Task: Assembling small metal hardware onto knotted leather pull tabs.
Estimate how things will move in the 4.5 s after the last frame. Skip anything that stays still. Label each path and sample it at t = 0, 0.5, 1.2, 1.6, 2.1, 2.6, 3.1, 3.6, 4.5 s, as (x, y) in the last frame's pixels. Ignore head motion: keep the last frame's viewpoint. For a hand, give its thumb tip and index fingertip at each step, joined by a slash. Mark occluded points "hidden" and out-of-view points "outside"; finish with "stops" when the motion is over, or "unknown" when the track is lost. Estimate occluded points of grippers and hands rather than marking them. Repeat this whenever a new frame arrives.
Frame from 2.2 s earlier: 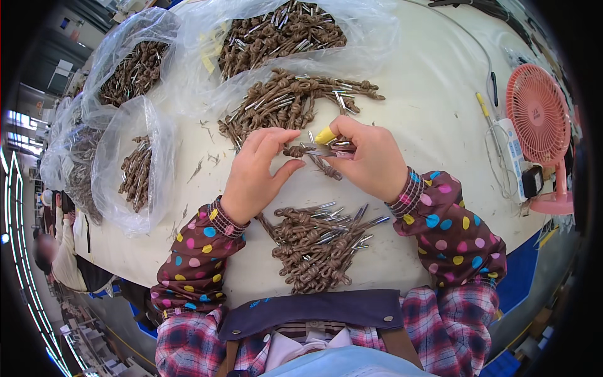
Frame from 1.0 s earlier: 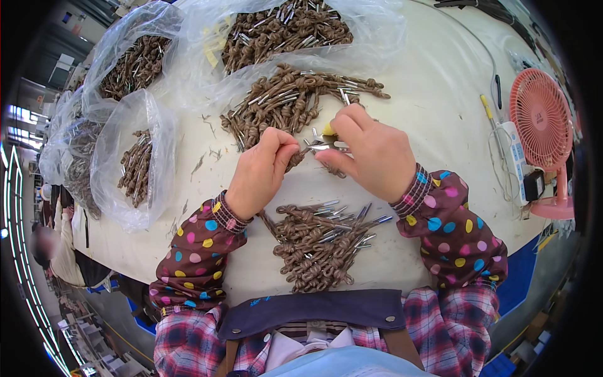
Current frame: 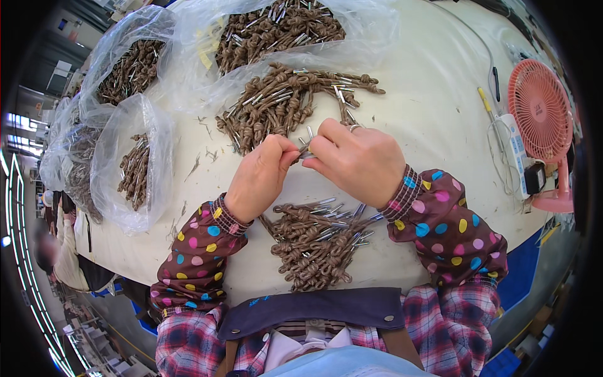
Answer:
metal thread snips: (309, 153) (327, 142) (341, 223) (337, 134) (326, 146) (330, 143) (326, 145) (305, 153) (331, 128)
brown knotted pull tab with metal tips: (301, 151) (301, 153) (340, 228) (335, 217) stops
brown knotted pull tab with metal tips: (324, 167) (324, 167) (318, 154) (293, 141) (303, 148) (302, 150) (297, 153) (293, 158) (304, 153)
left hand: (294, 153)/(287, 147) (293, 155)/(287, 148) (317, 161)/(322, 148) (278, 142)/(289, 123) (291, 154)/(294, 135) (295, 154)/(295, 140) (288, 143)/(287, 148) (291, 144)/(290, 152) (287, 142)/(287, 146)
right hand: (314, 164)/(327, 152) (318, 148)/(331, 126) (337, 227)/(336, 212) (318, 140)/(322, 108) (318, 150)/(326, 137) (318, 145)/(325, 143) (313, 145)/(330, 137) (310, 159)/(326, 152) (322, 135)/(335, 127)

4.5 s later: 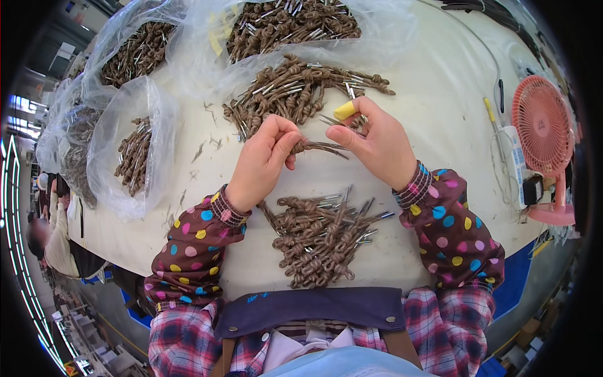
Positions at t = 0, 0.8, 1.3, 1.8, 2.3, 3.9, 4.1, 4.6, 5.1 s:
metal thread snips: (341, 123) (336, 145) (342, 143) (338, 149) (317, 145) (319, 152) (318, 153) (336, 140) (337, 145)
brown knotted pull tab with metal tips: (315, 146) (316, 144) (314, 140) (311, 146) (306, 146) (307, 156) (307, 157) (313, 150) (308, 144)
left hand: (296, 134)/(295, 139) (300, 148)/(300, 142) (297, 143)/(298, 119) (297, 147)/(293, 139) (293, 143)/(290, 136) (299, 154)/(299, 146) (299, 154)/(298, 146) (296, 149)/(295, 142) (270, 122)/(270, 110)
right hand: (332, 130)/(345, 123) (330, 149)/(332, 137) (334, 145)/(335, 131) (326, 152)/(328, 139) (319, 158)/(337, 144) (324, 162)/(341, 146) (323, 162)/(341, 146) (326, 148)/(341, 131) (336, 147)/(341, 135)

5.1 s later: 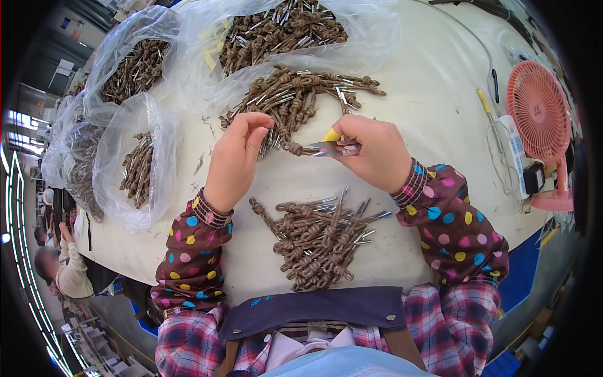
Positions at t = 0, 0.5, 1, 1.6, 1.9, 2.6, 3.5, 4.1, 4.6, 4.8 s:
metal thread snips: (332, 149) (374, 118) (334, 117) (339, 133) (331, 142) (333, 138) (313, 151) (340, 134) (333, 142) (330, 149)
brown knotted pull tab with metal tips: (301, 150) (324, 212) hidden hidden hidden hidden hidden hidden hidden hidden
brown knotted pull tab with metal tips: (343, 104) (343, 104) (321, 143) (306, 142) (301, 142) (301, 148) (297, 157) (309, 150) (296, 154) (306, 157)
brown knotted pull tab with metal tips: hidden (365, 133) (338, 180) stops
left hand: (265, 131)/(265, 120) (304, 199)/(309, 190) (322, 175)/(314, 141) (293, 151)/(301, 142) (300, 158)/(300, 132) (289, 143)/(289, 146) (292, 147)/(291, 150) (290, 151)/(297, 142) (271, 131)/(280, 140) (293, 154)/(299, 156)
right hand: (330, 151)/(335, 139) (361, 127)/(370, 110) (321, 136)/(324, 127) (329, 136)/(328, 118) (332, 146)/(330, 134) (317, 147)/(332, 128) (317, 157)/(332, 144) (321, 139)/(330, 140) (320, 147)/(328, 137) (323, 152)/(329, 138)

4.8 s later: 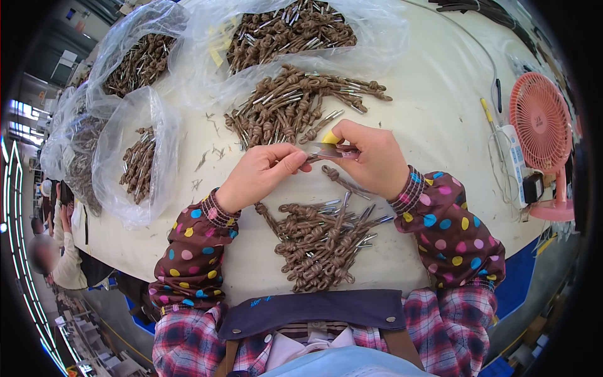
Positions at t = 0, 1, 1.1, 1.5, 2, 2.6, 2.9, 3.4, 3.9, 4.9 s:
metal thread snips: (334, 151) (337, 147) (332, 149) (317, 151) (313, 156) (337, 141) (338, 144) (330, 149) stops
left hand: (297, 154)/(302, 157) (295, 152)/(293, 151) (296, 148)/(292, 147) (294, 146)/(288, 149) (297, 149)/(290, 149) (301, 154)/(292, 144) (296, 154)/(291, 135) (302, 157)/(300, 147) (294, 149)/(290, 147) (293, 147)/(291, 146)
right hand: (328, 154)/(334, 140) (322, 152)/(331, 143) (321, 153)/(329, 143) (316, 163)/(332, 143) (315, 165)/(334, 157) (324, 143)/(332, 140) (324, 151)/(333, 144) (320, 153)/(331, 142) (320, 160)/(334, 140) (319, 163)/(333, 145)

